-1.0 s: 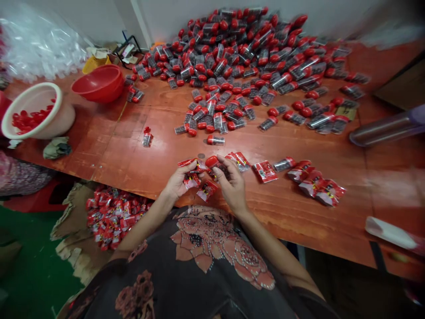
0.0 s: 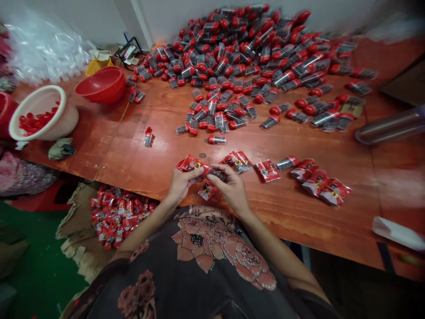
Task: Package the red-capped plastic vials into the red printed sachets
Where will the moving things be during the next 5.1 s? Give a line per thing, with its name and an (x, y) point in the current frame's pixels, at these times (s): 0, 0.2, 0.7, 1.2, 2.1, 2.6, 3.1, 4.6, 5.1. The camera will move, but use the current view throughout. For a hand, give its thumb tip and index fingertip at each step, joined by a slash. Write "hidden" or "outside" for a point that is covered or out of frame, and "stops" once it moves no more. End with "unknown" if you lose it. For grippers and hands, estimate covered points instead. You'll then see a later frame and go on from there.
red printed sachet: (191, 165) (192, 166) (191, 164) (195, 166) (203, 172) (220, 170) (209, 172) (208, 176) (208, 176)
bunch of red printed sachets: (185, 167) (186, 168) (186, 169) (189, 173) (187, 174) (189, 175) (193, 175) (180, 163) (178, 164)
red-capped plastic vial: (217, 139) (217, 139) (217, 139) (217, 139) (217, 139) (217, 139) (217, 139) (203, 159) (203, 161)
left hand: (203, 168)/(199, 166) (206, 172)/(201, 164) (204, 171)/(198, 159) (207, 173)/(202, 167) (203, 172)/(197, 164) (197, 167)/(196, 166) (202, 170)/(199, 167) (188, 155)/(187, 154) (186, 153)/(185, 156)
right hand: (209, 176)/(210, 165) (210, 176)/(211, 167) (211, 180)/(209, 168) (210, 179)/(211, 169) (210, 182)/(211, 169) (224, 176)/(225, 171) (205, 174)/(203, 167) (209, 166)/(205, 152) (207, 167)/(204, 154)

